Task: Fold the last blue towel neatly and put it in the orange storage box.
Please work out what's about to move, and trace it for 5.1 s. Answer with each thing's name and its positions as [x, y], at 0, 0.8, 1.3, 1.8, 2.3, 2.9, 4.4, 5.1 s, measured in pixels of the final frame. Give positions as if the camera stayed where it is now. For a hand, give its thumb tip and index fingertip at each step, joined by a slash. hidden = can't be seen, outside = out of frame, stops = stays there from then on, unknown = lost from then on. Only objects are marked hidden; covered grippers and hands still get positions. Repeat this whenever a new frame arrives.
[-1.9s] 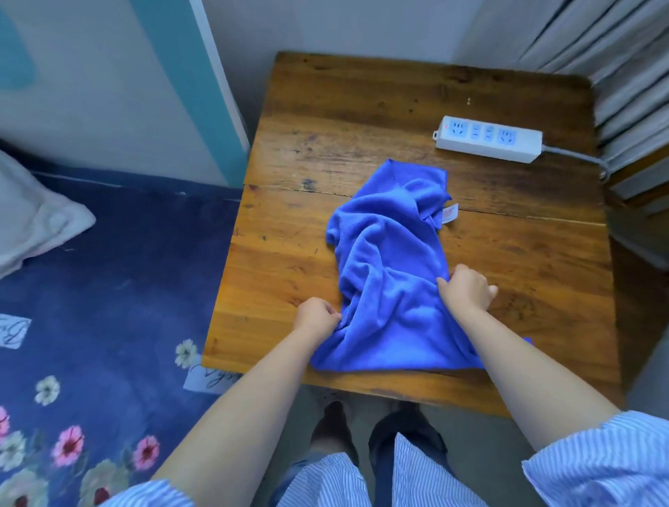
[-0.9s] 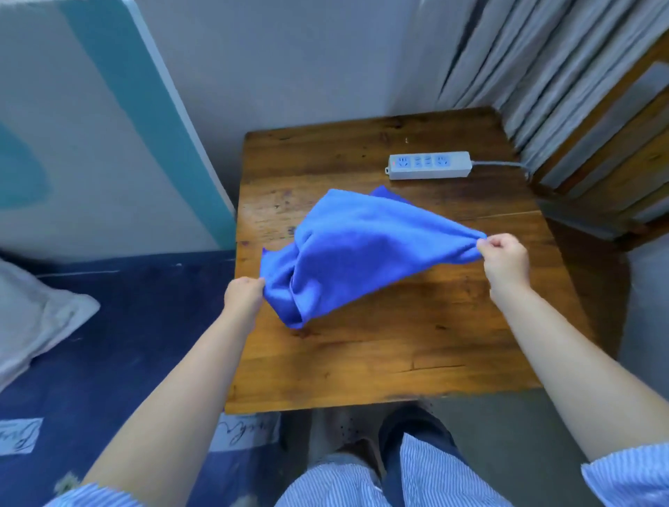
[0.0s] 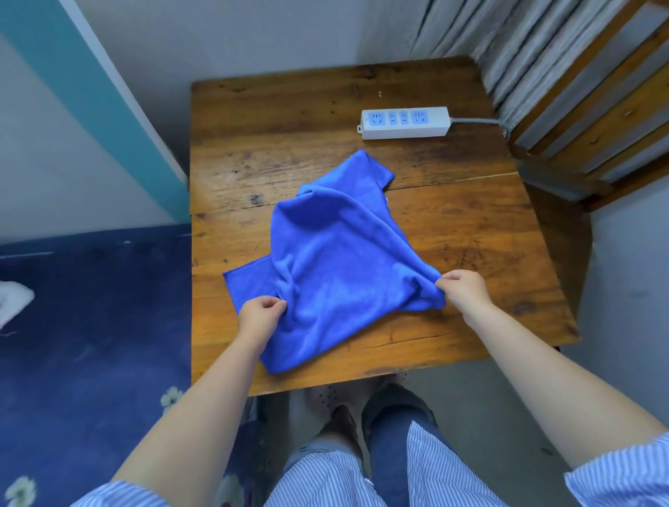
blue towel with white tag: [332, 263] [309, 167] outside [307, 205] [321, 252] [330, 272] [343, 268] [330, 272]
left hand: [281, 302]/[286, 311] [204, 75]/[204, 69] outside [248, 270]/[242, 281] [240, 351]/[233, 347] [279, 263]/[266, 266] [329, 211]/[322, 222] [231, 207]/[229, 212]
right hand: [439, 285]/[432, 284] [390, 45]/[397, 31] outside [396, 231]/[401, 234] [426, 301]/[436, 301] [359, 199]/[358, 195] [458, 228]/[453, 228] [399, 180]/[393, 185]

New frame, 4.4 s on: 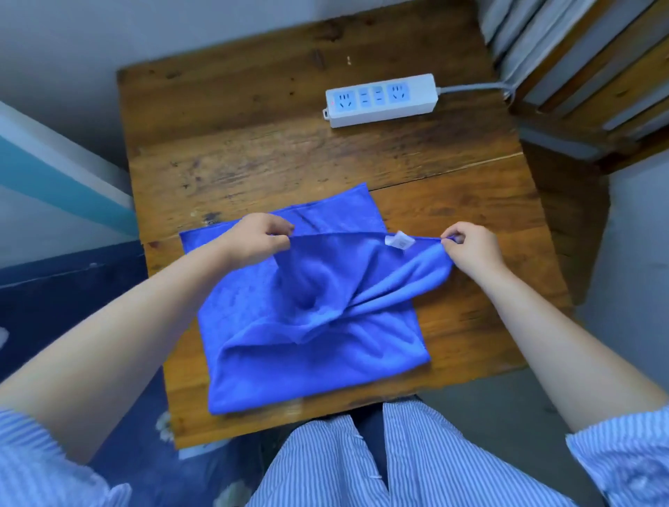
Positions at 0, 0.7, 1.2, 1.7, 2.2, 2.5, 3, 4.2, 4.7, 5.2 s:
blue towel with white tag: [314, 303] [307, 300] [303, 302] [281, 303] [171, 89] [208, 168] [245, 260] [137, 65] [253, 245] [282, 310]
left hand: [288, 245]/[282, 256] [182, 236]/[183, 239] [173, 233]/[176, 236] [115, 235]/[120, 225] outside outside outside outside [125, 340]/[125, 337] [183, 432]/[177, 437]
right hand: [447, 238]/[442, 235] [376, 182]/[370, 185] [358, 191]/[360, 192] [368, 202]/[372, 196] outside outside outside outside [406, 265]/[401, 263] [414, 373]/[417, 376]

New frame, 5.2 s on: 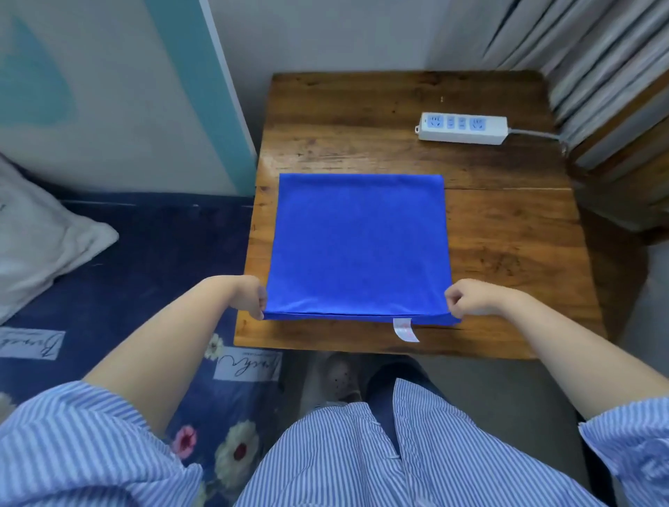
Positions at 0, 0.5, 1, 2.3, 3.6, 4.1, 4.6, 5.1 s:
blue towel with white tag: [360, 247] [363, 233] [365, 213] [362, 222] stops
left hand: [260, 316]/[257, 315] [272, 230]/[267, 231] [280, 171]/[282, 172] [320, 206]/[299, 190] [350, 215]/[341, 191] [355, 212]/[342, 192] [360, 208]/[350, 192] [357, 212]/[351, 190]
right hand: [457, 317]/[462, 313] [461, 243]/[461, 241] [449, 183]/[445, 176] [384, 214]/[388, 202] [397, 203]/[400, 187] [429, 223]/[438, 209] [428, 220]/[435, 207] [444, 217]/[460, 206]

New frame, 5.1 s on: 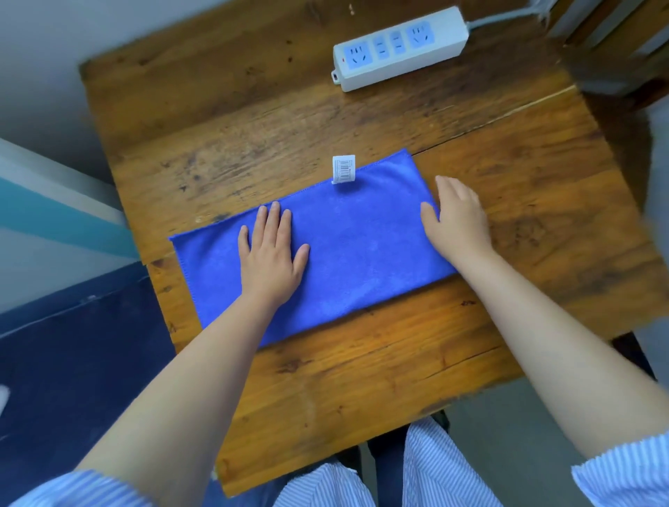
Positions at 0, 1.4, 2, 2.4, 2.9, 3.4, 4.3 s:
blue towel with white tag: [316, 251] [252, 274] [248, 272] [235, 280] [235, 280] [235, 280] [240, 352]
left hand: [303, 246]/[281, 209] [208, 231]/[209, 229] [185, 254]/[182, 243] [218, 295]/[194, 263] [231, 317]/[211, 274] [263, 372]/[244, 324] [240, 424]/[239, 390]
right hand: [426, 203]/[439, 174] [283, 325]/[288, 310] [261, 337]/[259, 334] [281, 275]/[271, 255] [286, 229]/[289, 193] [314, 320]/[295, 305] [303, 334]/[283, 326]

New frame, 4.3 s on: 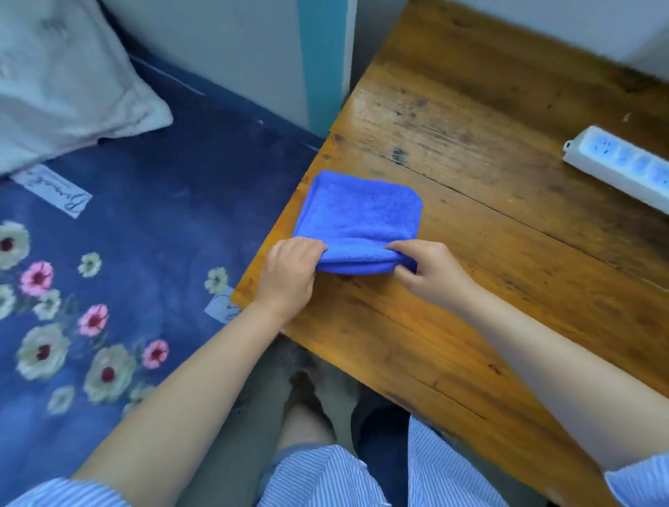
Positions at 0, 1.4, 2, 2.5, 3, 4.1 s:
blue towel with white tag: [359, 225] outside outside outside outside outside
left hand: [306, 264]/[323, 248] outside outside outside outside outside
right hand: [394, 259]/[382, 244] outside outside outside outside outside

